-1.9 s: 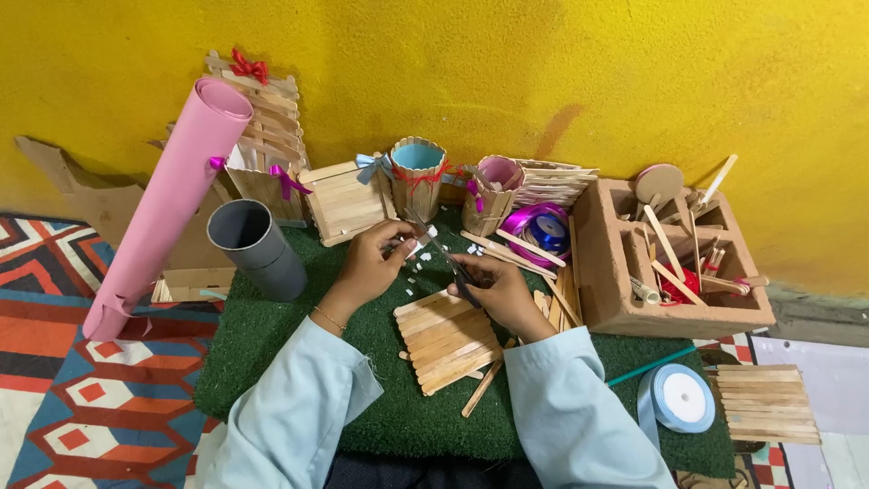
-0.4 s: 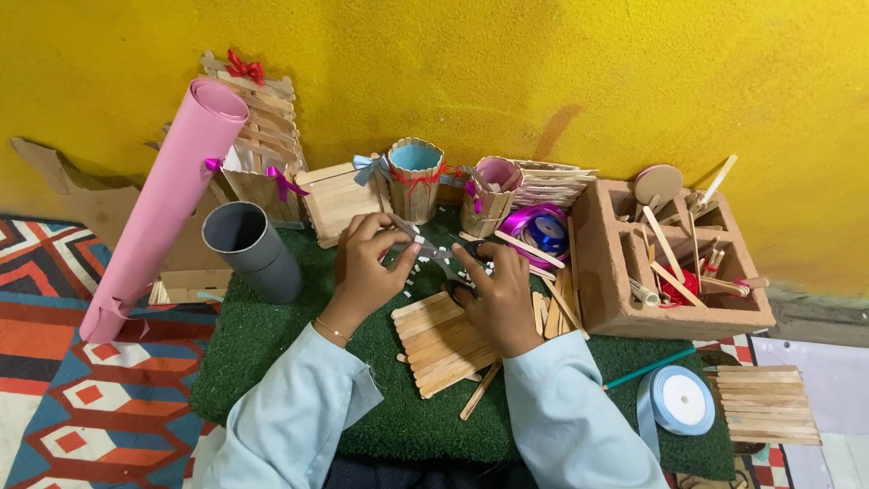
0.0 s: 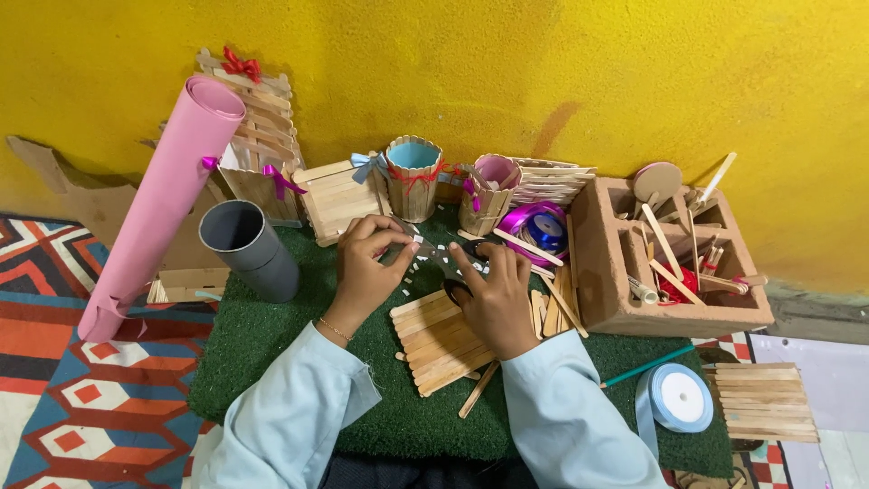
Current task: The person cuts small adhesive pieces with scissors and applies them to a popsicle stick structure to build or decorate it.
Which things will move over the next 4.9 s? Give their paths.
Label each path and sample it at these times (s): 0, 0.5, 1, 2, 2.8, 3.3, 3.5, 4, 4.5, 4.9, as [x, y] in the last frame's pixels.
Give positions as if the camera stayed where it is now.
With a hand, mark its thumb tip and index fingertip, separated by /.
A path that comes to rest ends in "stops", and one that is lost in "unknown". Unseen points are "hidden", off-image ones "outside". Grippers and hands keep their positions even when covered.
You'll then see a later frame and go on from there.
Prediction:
black-handled scissors: [454, 264] [454, 264] [454, 250] [464, 244] [462, 258] [468, 247] [461, 253] [449, 260] stops
white adhesive tape roll: [394, 250] [392, 253] [385, 231] [392, 247] [412, 250] [397, 254] [401, 250] [397, 250] [396, 253] hidden
left hand: [416, 247]/[411, 246] [418, 242]/[415, 246] [392, 219]/[396, 220] [405, 232]/[396, 225] [432, 274]/[434, 242] [419, 275]/[430, 218] [425, 258]/[412, 234] [417, 239]/[427, 234] [417, 244]/[426, 242] [418, 244]/[421, 250]
right hand: [454, 284]/[450, 247] [453, 287]/[452, 245] [463, 290]/[470, 245] [472, 276]/[476, 235] [448, 275]/[460, 246] [472, 279]/[471, 244] [470, 279]/[466, 248] [472, 275]/[460, 255] [465, 287]/[456, 253] [463, 293]/[454, 252]

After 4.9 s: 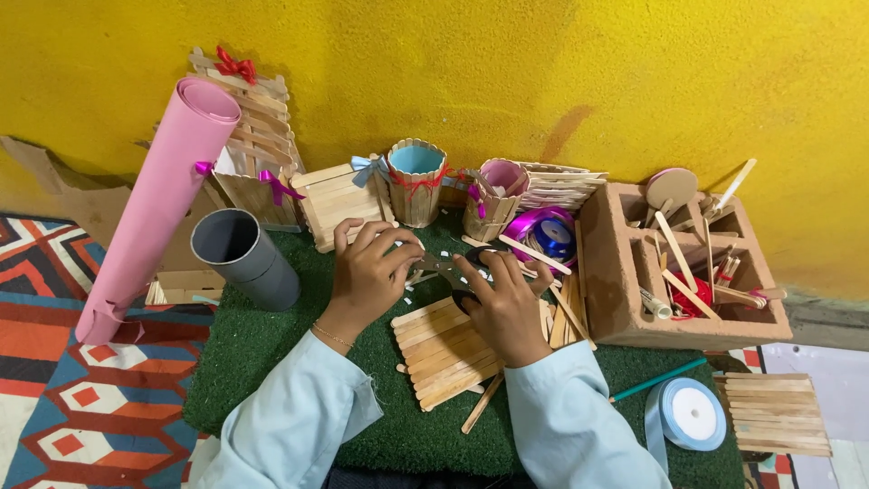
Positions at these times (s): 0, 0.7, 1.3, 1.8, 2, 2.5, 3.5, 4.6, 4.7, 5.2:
black-handled scissors: [448, 269] [451, 269] [476, 255] [479, 251] [477, 258] [484, 253] [478, 256] stops
left hand: [418, 248]/[421, 254] [419, 248]/[420, 255] [405, 240]/[404, 238] [438, 270]/[444, 259] [426, 264]/[429, 253] [434, 273]/[443, 257] [446, 288]/[459, 266] [447, 273]/[452, 261] [449, 272]/[454, 257] [449, 271]/[449, 268]
right hand: [465, 298]/[456, 257] [468, 295]/[458, 257] [469, 281]/[476, 245] [489, 284]/[486, 248] [494, 287]/[490, 258] [468, 271]/[484, 242] [456, 271]/[482, 246] [458, 273]/[479, 248] [456, 274]/[476, 249] [453, 279]/[471, 250]

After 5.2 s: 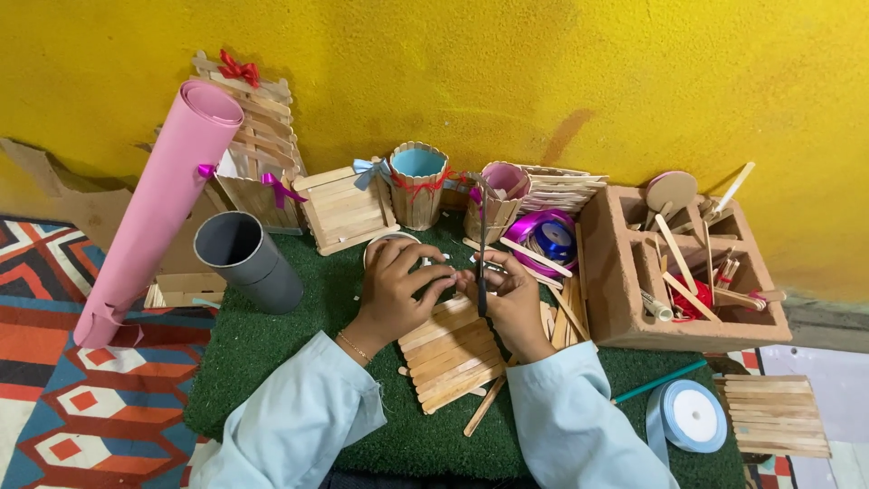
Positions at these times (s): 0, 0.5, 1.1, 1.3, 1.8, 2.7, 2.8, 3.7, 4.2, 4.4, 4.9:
white adhesive tape roll: [392, 254] [392, 254] [401, 260] [398, 262] [400, 255] [438, 280] [438, 278] [439, 269] stops
left hand: [452, 275]/[452, 272] [444, 269]/[439, 273] [419, 261]/[420, 247] [426, 288]/[422, 265] [414, 269]/[423, 260] [439, 272]/[439, 263] [445, 279]/[444, 271] [430, 260]/[433, 264] [424, 255]/[432, 253] [431, 265]/[431, 256] [430, 268]/[414, 267]
right hand: [456, 283]/[473, 254] [457, 282]/[478, 256] [469, 278]/[486, 246] [486, 285]/[489, 245] [478, 270]/[504, 231] [454, 285]/[471, 252] [456, 283]/[472, 251] [461, 273]/[480, 245] [461, 275]/[479, 248] [460, 277]/[477, 248] [464, 282]/[474, 253]

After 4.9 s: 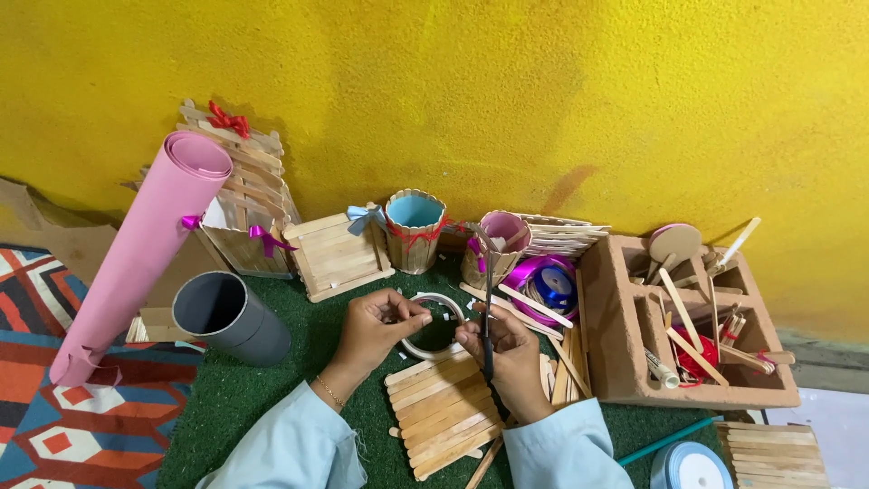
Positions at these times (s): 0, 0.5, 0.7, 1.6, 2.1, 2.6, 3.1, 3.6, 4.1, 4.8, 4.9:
black-handled scissors: [487, 323] [486, 328] [489, 332] [485, 333] [473, 323] [499, 334] [489, 337] [465, 334] [457, 345] [454, 339] [455, 338]
white adhesive tape roll: [432, 326] [429, 331] [430, 332] [434, 348] [430, 322] [429, 328] [423, 324] [411, 312] [420, 313] stops
left hand: [425, 323]/[407, 323] [413, 305]/[414, 295] [409, 303]/[415, 279] [437, 389]/[427, 372] [429, 349]/[429, 336] [424, 346]/[445, 324] [426, 333]/[438, 320] [413, 307]/[418, 298] [423, 321]/[426, 313] stops
right hand: [460, 340]/[471, 307] [459, 335]/[476, 301] [457, 336]/[478, 303] [476, 338]/[482, 308] [477, 339]/[475, 309] [469, 342]/[490, 301] [464, 350]/[478, 304] [453, 370]/[464, 322] [442, 383]/[452, 336] [447, 376]/[455, 331] [448, 377]/[456, 333]

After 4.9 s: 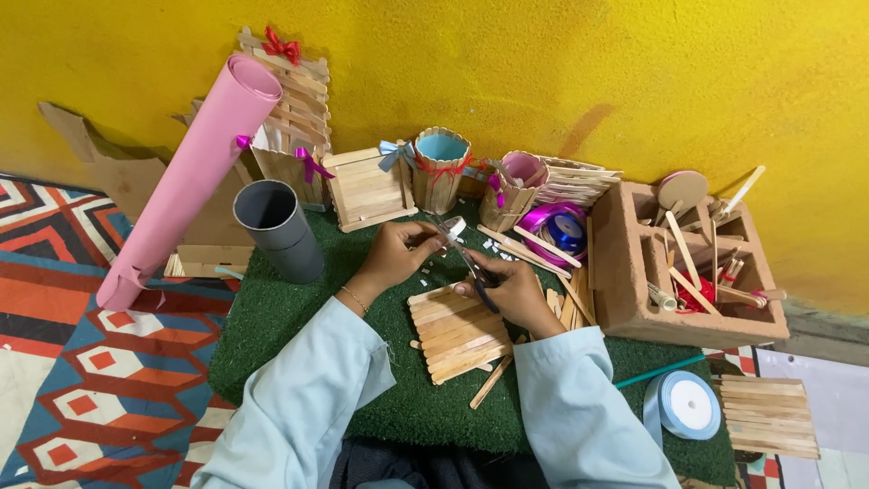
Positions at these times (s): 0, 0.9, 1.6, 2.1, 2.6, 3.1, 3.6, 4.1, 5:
black-handled scissors: [468, 261] [469, 262] [464, 264] [465, 261] [469, 259] [468, 260] [487, 253] [503, 261] [489, 251]
white adhesive tape roll: [440, 234] [436, 230] [415, 238] [405, 238] [396, 238] [420, 244] [420, 242] [402, 239] [402, 239]
left hand: [441, 241]/[443, 237] [445, 251]/[443, 203] [436, 232]/[438, 209] [445, 243]/[439, 246] [448, 237]/[449, 241] [431, 221]/[437, 221] [422, 267]/[432, 195] [440, 260]/[447, 242] [463, 276]/[476, 262]
right hand: [460, 294]/[469, 257] [465, 288]/[470, 261] [483, 290]/[472, 269] [478, 286]/[466, 253] [480, 286]/[470, 250] [476, 292]/[470, 252] [503, 293]/[493, 252] [526, 282]/[525, 260] [474, 273]/[476, 264]

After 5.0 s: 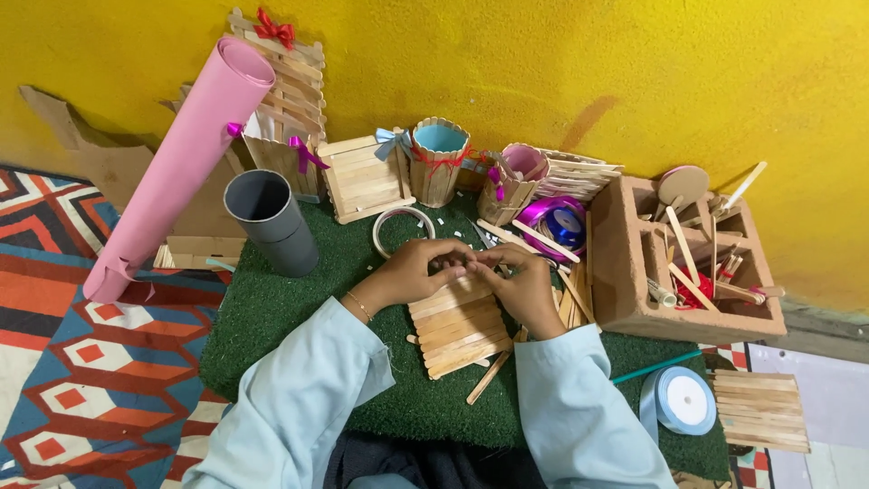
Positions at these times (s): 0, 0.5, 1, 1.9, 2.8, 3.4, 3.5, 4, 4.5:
flat popsicle stick panel: [459, 325] [459, 325] [459, 325] [453, 275] [461, 239] [467, 243] stops
left hand: [462, 272]/[475, 257] [460, 274]/[473, 260] [453, 284]/[458, 262] [446, 246]/[440, 202] [441, 257]/[436, 226] [451, 263]/[438, 244] [450, 264]/[439, 244] [449, 260]/[441, 242] [442, 241]/[442, 225]
right hand: [473, 268]/[476, 259] [477, 263]/[481, 259] [494, 273]/[491, 272] [490, 266]/[504, 226] [503, 248]/[506, 242] [508, 245]/[514, 241] [508, 246]/[514, 242] [511, 248]/[520, 243] [518, 251]/[532, 236]

